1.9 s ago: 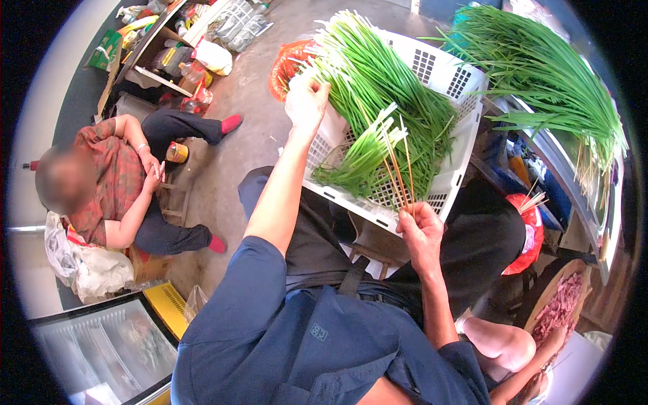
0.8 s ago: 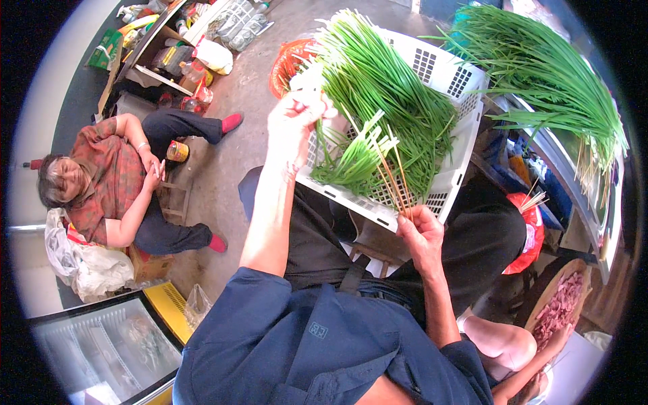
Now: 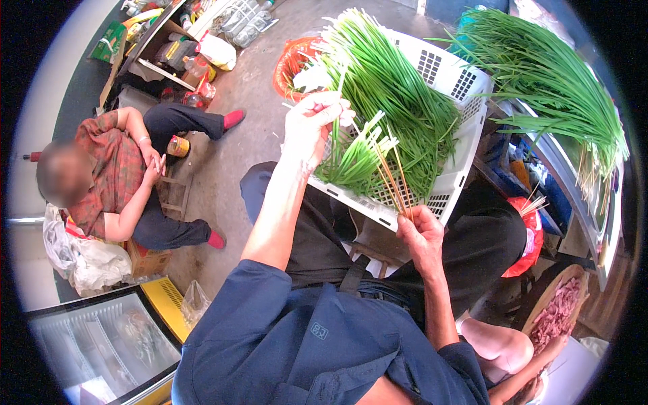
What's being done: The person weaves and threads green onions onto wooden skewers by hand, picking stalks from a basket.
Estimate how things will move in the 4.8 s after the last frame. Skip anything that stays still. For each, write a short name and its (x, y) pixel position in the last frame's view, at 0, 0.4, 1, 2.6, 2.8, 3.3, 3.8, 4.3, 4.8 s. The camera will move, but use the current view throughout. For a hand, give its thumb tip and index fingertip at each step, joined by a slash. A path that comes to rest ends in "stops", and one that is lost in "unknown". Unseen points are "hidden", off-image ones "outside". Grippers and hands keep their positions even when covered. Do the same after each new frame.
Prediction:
left hand: (337, 107)/(337, 98) (337, 106)/(338, 99) (336, 108)/(337, 99) (307, 121)/(303, 120) (304, 110)/(304, 109) (328, 109)/(330, 102) (334, 112)/(335, 106) (337, 111)/(336, 106) (328, 113)/(334, 107)

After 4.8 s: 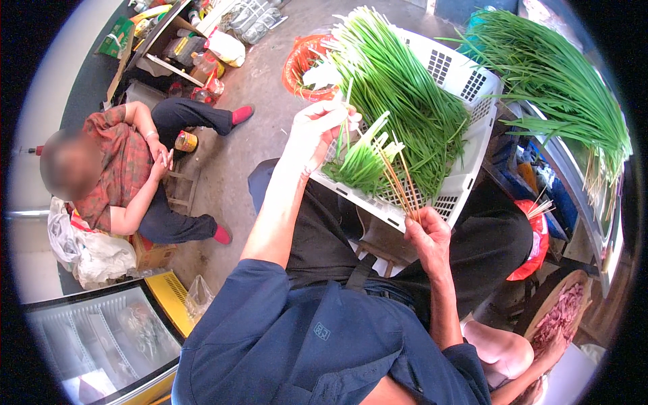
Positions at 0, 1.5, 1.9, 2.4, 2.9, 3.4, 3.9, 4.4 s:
wooden skewer threaded with green onions: (367, 158) (378, 148) (371, 150) (372, 152) (373, 153) (371, 158) (371, 159) (371, 154)
bunch of bare wooden skewers: (406, 186) (412, 181) (408, 183) (410, 184) (411, 185) (411, 189) (412, 183) (427, 174)
green onion stalk: hidden (312, 89) (350, 119) (353, 118) (354, 124) (354, 131) (364, 133) hidden
left hand: (338, 110)/(345, 105) (307, 62)/(303, 60) (354, 104)/(356, 95) (355, 105)/(354, 94) (356, 105)/(358, 102) (357, 115)/(363, 110) (377, 147)/(385, 130) (380, 143)/(376, 97)

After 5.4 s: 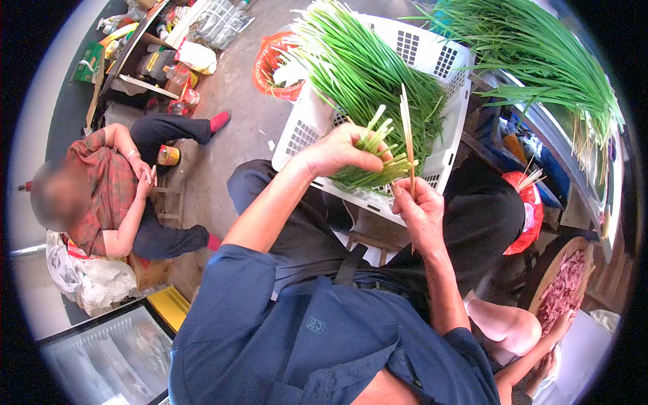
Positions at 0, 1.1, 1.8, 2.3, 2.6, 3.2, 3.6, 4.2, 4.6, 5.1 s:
wooden skewer threaded with green onions: (375, 164) (368, 154) (371, 144) (368, 145) (357, 150) (356, 151) (356, 153) (358, 155) (365, 155) (372, 148)
bunch of bare wooden skewers: (410, 157) (413, 160) (419, 163) (418, 164) (409, 164) (402, 165) (403, 168) (405, 171) (408, 169) (418, 166)
green onion stalk: hidden hidden hidden (279, 78) (302, 119) (326, 118) (326, 121) (325, 131) (352, 145) hidden
left hand: (379, 166)/(385, 160) (365, 135)/(369, 140) (301, 71)/(297, 78) (257, 62)/(254, 61) (306, 90)/(301, 82) (326, 105)/(326, 96) (326, 107)/(326, 97) (327, 113)/(338, 109) (358, 139)/(365, 135) (297, 80)/(293, 79)

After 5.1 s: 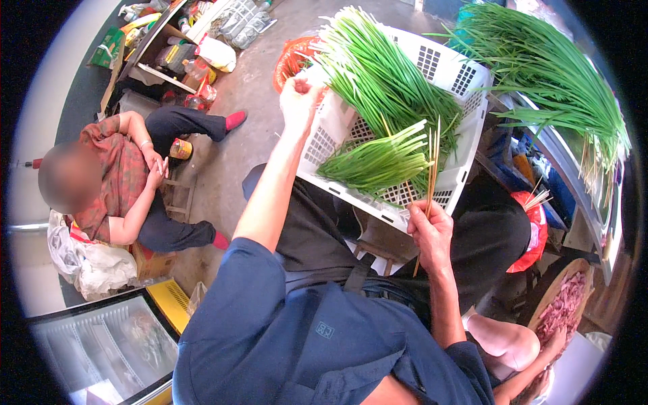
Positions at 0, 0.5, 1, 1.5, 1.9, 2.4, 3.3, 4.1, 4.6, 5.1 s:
wooden skewer threaded with green onions: (388, 159) (387, 158) (378, 162) (377, 163) (376, 164) (379, 165) (383, 154) (403, 141) stops
bunch of bare wooden skewers: (431, 179) (431, 178) (423, 180) (421, 179) (420, 180) (422, 182) (436, 176) (460, 175) stops
green onion stalk: hidden (321, 87) (342, 138) (350, 138) (350, 135) (356, 138) (371, 134) hidden hidden hidden
left hand: (317, 86)/(313, 85) (297, 71)/(295, 69) (352, 120)/(352, 112) (358, 121)/(362, 108) (360, 122)/(363, 110) (365, 126)/(367, 112) (376, 135)/(371, 102) (344, 105)/(344, 103) (330, 73)/(325, 77) (329, 87)/(320, 96)
right hand: (413, 207)/(410, 209) (414, 204)/(410, 208) (406, 212)/(404, 212) (405, 211)/(403, 211) (405, 211)/(402, 211) (405, 212)/(403, 213) (421, 205)/(418, 208) (443, 197)/(440, 201) (440, 198)/(436, 202) (438, 200)/(436, 202)

